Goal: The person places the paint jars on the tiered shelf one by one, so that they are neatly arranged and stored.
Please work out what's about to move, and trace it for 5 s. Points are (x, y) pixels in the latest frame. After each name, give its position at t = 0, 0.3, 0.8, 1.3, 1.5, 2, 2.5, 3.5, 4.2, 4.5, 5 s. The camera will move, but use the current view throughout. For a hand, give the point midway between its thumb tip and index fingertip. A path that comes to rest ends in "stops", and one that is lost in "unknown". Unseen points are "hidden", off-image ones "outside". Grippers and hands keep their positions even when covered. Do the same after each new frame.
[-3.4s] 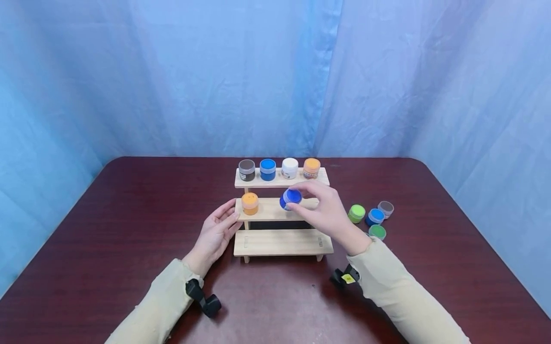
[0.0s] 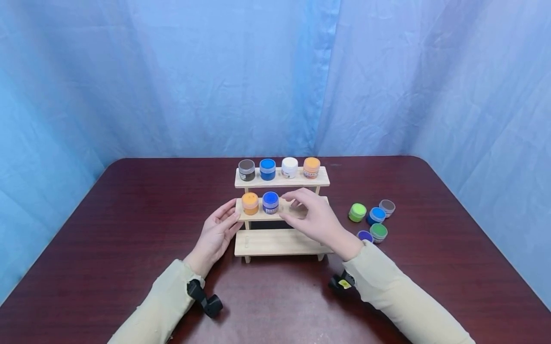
right hand: (285, 207) (295, 213) (320, 219) (355, 218) (365, 216) (381, 220) (381, 227) (379, 230) (379, 231) (381, 232) (385, 230)

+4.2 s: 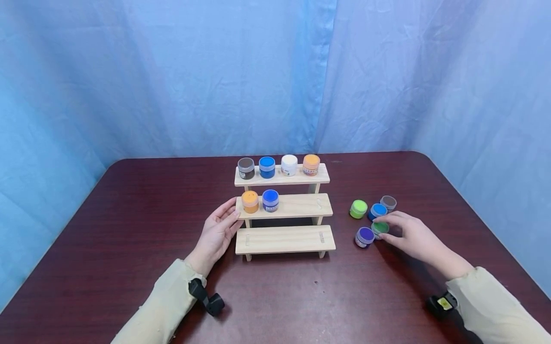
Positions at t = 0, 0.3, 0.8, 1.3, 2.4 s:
dark green paint jar: (381, 229) (383, 231) (387, 229) (387, 217) (330, 198)
right hand: (380, 228) (382, 229) (387, 227) (387, 218) (331, 199)

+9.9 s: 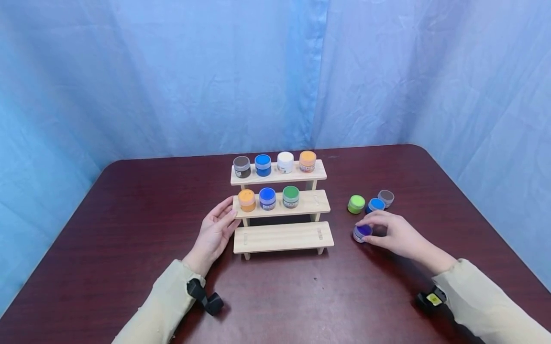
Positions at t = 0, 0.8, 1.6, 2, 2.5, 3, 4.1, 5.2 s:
purple paint jar: (362, 232) (359, 219) (335, 198) (326, 192) (319, 190) (316, 193) (312, 195) (312, 196)
right hand: (364, 233) (360, 218) (338, 197) (329, 190) (321, 187) (317, 190) (313, 194) (312, 194)

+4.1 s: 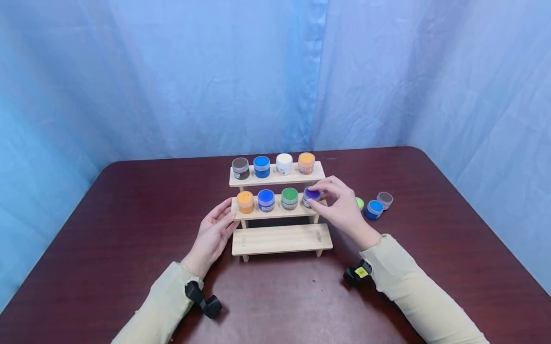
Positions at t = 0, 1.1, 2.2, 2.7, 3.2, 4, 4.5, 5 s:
right hand: (312, 195) (311, 195) (331, 204) (356, 205) (375, 205) (374, 207) (373, 208) (375, 212)

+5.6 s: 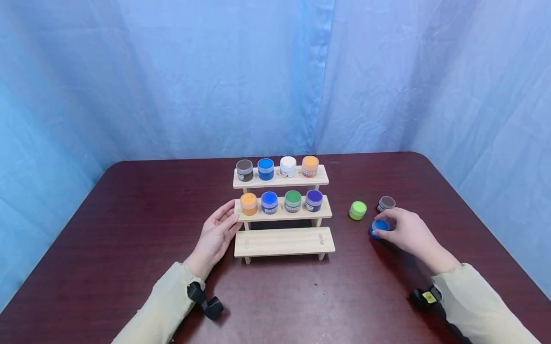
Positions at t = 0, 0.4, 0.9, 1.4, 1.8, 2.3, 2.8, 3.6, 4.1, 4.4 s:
bright blue paint jar: (379, 229) (378, 231) (365, 227) (322, 233) (296, 235) (266, 238) (256, 240) (252, 239) stops
right hand: (377, 225) (377, 228) (363, 226) (322, 232) (297, 237) (267, 239) (256, 240) (250, 240) stops

